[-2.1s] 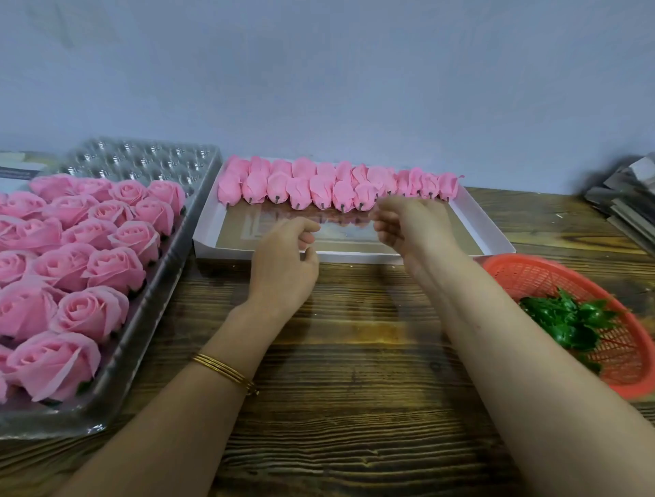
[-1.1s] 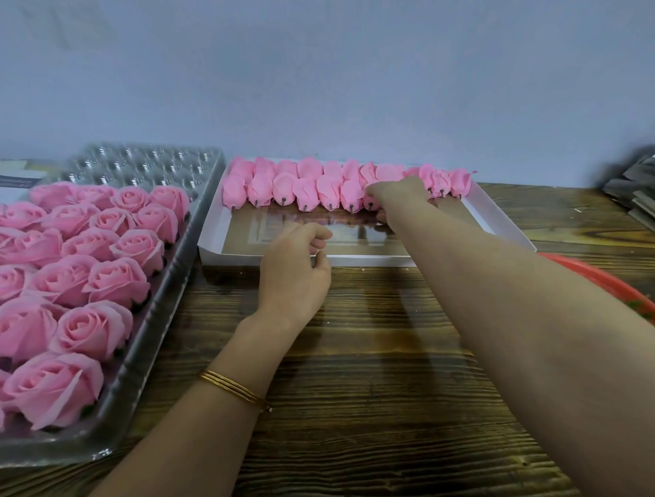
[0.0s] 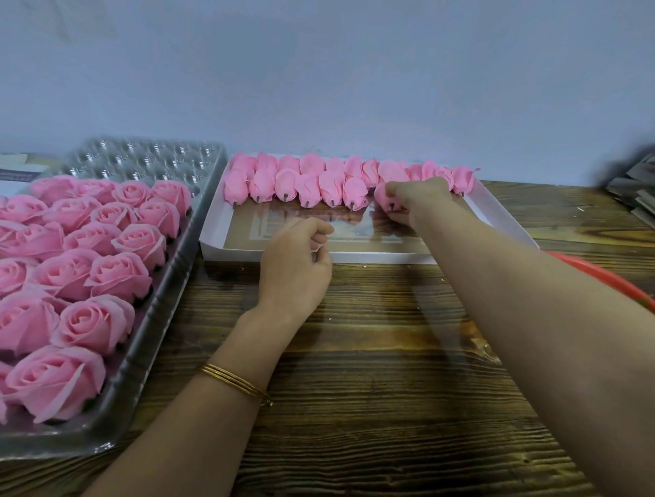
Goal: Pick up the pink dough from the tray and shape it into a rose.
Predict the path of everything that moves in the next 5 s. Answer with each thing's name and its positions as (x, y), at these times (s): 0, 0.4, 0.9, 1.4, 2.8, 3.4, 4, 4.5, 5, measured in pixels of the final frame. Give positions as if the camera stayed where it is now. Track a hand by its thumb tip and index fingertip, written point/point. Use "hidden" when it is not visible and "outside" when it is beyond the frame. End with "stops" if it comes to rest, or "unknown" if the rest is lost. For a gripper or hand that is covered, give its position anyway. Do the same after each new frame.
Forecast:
pink rose bud: (387, 197) (388, 191) (352, 201) (360, 235) (340, 248) (351, 261) (336, 248) (346, 251) (345, 255)
left hand: (322, 245)/(332, 224) (321, 244)/(330, 224) (353, 230)/(343, 215) (389, 252)/(395, 244) (379, 263)/(376, 254) (376, 274)/(378, 259) (374, 263)/(366, 261) (386, 264)/(369, 267) (393, 279)/(386, 277)
right hand: (393, 209)/(400, 200) (386, 199)/(396, 194) (353, 213)/(364, 213) (352, 253)/(374, 236) (349, 275)/(381, 236) (361, 274)/(347, 244) (361, 283)/(374, 249) (334, 286)/(354, 277) (339, 295)/(350, 294)

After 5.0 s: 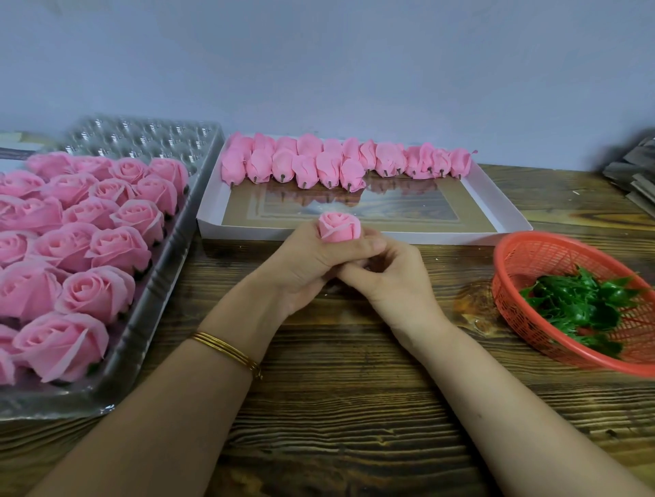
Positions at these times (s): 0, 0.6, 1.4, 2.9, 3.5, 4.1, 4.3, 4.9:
pink rose bud: (340, 227) (337, 227) (348, 241) (343, 226) stops
left hand: (387, 253)/(380, 251) (379, 243)/(378, 251) (378, 248)/(367, 246) (374, 224)/(357, 235) (378, 220)/(368, 226) (378, 223)/(371, 237) stops
right hand: (335, 270)/(345, 269) (332, 267)/(336, 253) (353, 226)/(354, 228) (333, 265)/(344, 237) (334, 262)/(335, 249) (330, 265)/(343, 249) (335, 270)/(337, 249) (332, 268)/(336, 239)

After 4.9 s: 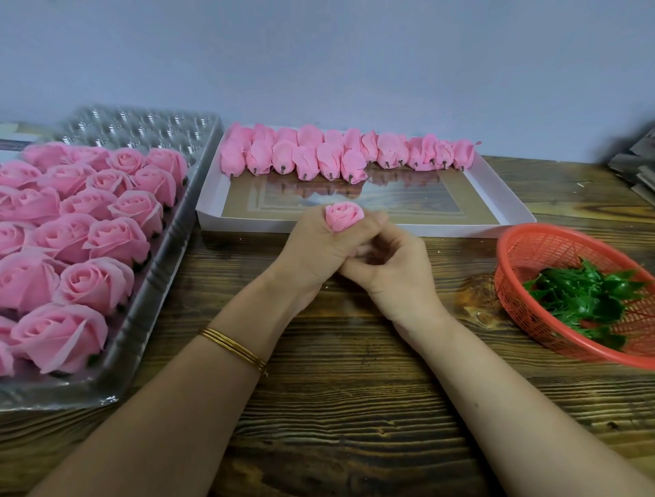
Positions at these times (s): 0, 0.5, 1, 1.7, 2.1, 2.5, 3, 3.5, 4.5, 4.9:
pink rose bud: (344, 216) (340, 217) (342, 223) (345, 229) (347, 230) (349, 231) (344, 227) (338, 215) stops
left hand: (378, 219)/(375, 229) (375, 218)/(373, 231) (383, 238)/(380, 236) (377, 231)/(363, 237) (380, 231)/(364, 241) (382, 235)/(378, 245) (380, 223)/(363, 245) (375, 213)/(356, 230) (371, 214)/(362, 232) (380, 220)/(373, 236)
right hand: (333, 260)/(338, 231) (329, 261)/(339, 228) (337, 265)/(333, 234) (351, 228)/(362, 214) (348, 230)/(357, 223) (350, 232)/(358, 225) (370, 222)/(352, 230) (329, 259)/(342, 235) (326, 263)/(342, 240) (336, 258)/(339, 236)

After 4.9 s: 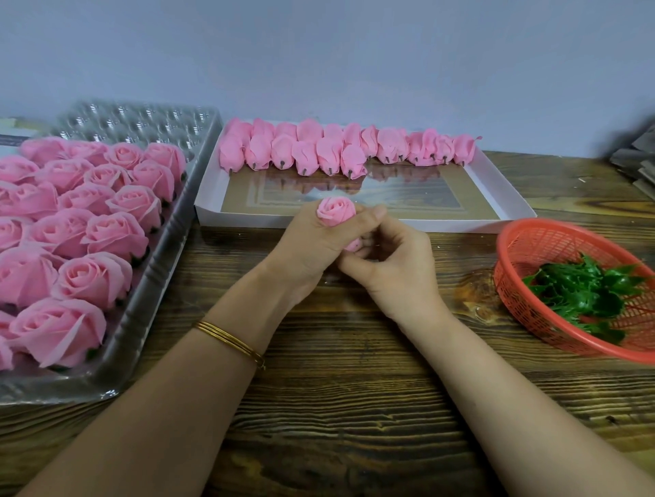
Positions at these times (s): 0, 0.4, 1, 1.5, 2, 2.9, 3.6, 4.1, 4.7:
pink rose bud: (336, 212) (330, 211) (345, 219) (348, 223) (348, 228) (347, 232) (347, 229) (336, 211) (338, 212)
left hand: (379, 215)/(373, 231) (373, 210)/(370, 227) (383, 229)/(383, 244) (387, 231)/(379, 240) (391, 238)/(387, 248) (377, 234)/(375, 238) (380, 229)/(378, 232) (373, 206)/(357, 223) (378, 209)/(370, 228)
right hand: (335, 252)/(338, 231) (327, 254)/(334, 230) (333, 260)/(332, 229) (333, 257)/(343, 223) (338, 263)/(331, 236) (354, 225)/(355, 216) (354, 223)/(350, 222) (340, 258)/(343, 231) (329, 252)/(339, 231)

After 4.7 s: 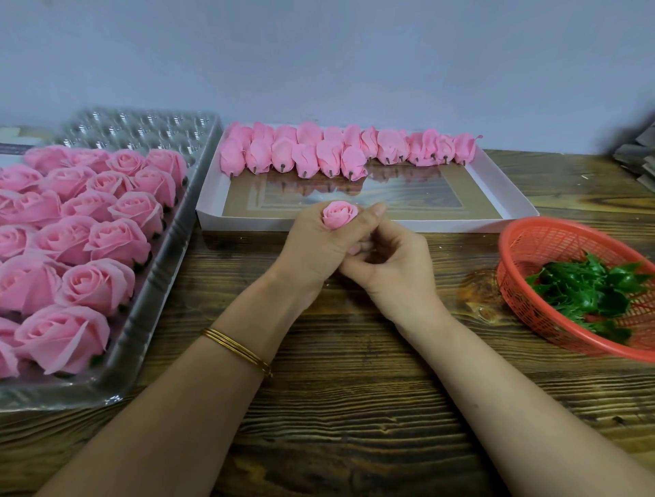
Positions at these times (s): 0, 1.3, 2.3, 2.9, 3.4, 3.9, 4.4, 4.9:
pink rose bud: (339, 214) (335, 215) (335, 213) (347, 231) (348, 230) (348, 230) (340, 216) (340, 215)
left hand: (378, 210)/(370, 230) (368, 211)/(365, 233) (376, 211)/(372, 220) (385, 231)/(394, 225) (386, 232)/(375, 242) (387, 233)/(383, 245) (369, 215)/(357, 218) (383, 214)/(375, 224)
right hand: (330, 255)/(340, 234) (330, 257)/(334, 238) (351, 255)/(345, 230) (347, 226)/(357, 223) (350, 227)/(355, 228) (356, 223)/(354, 227) (349, 263)/(343, 230) (327, 253)/(342, 205)

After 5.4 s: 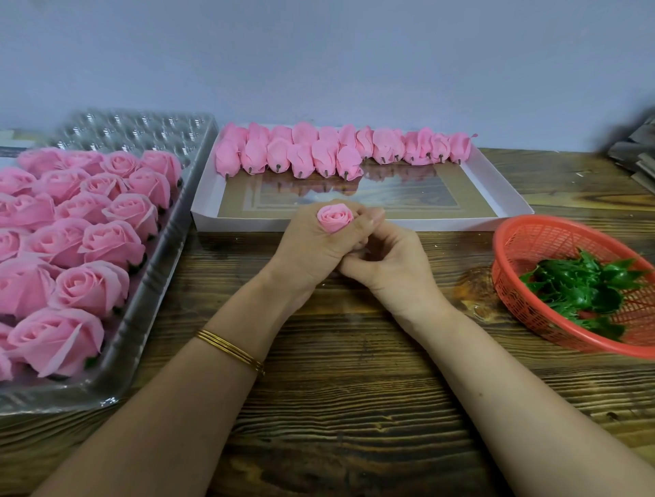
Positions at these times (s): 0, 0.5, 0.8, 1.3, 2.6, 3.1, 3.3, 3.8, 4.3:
pink rose bud: (335, 217) (335, 216) (335, 215) (329, 214) (340, 230) (339, 225) (337, 225) (334, 223) (332, 221)
left hand: (380, 216)/(371, 234) (378, 209)/(374, 226) (374, 211)/(378, 215) (365, 209)/(366, 214) (376, 227)/(374, 245) (371, 215)/(345, 246) (369, 215)/(340, 245) (366, 214)/(339, 243) (364, 213)/(337, 243)
right hand: (333, 264)/(330, 234) (330, 258)/(334, 231) (322, 258)/(333, 220) (354, 255)/(349, 224) (339, 228)/(352, 224) (419, 179)/(419, 179) (470, 178)/(476, 173) (512, 267)/(503, 248) (522, 288)/(505, 274)

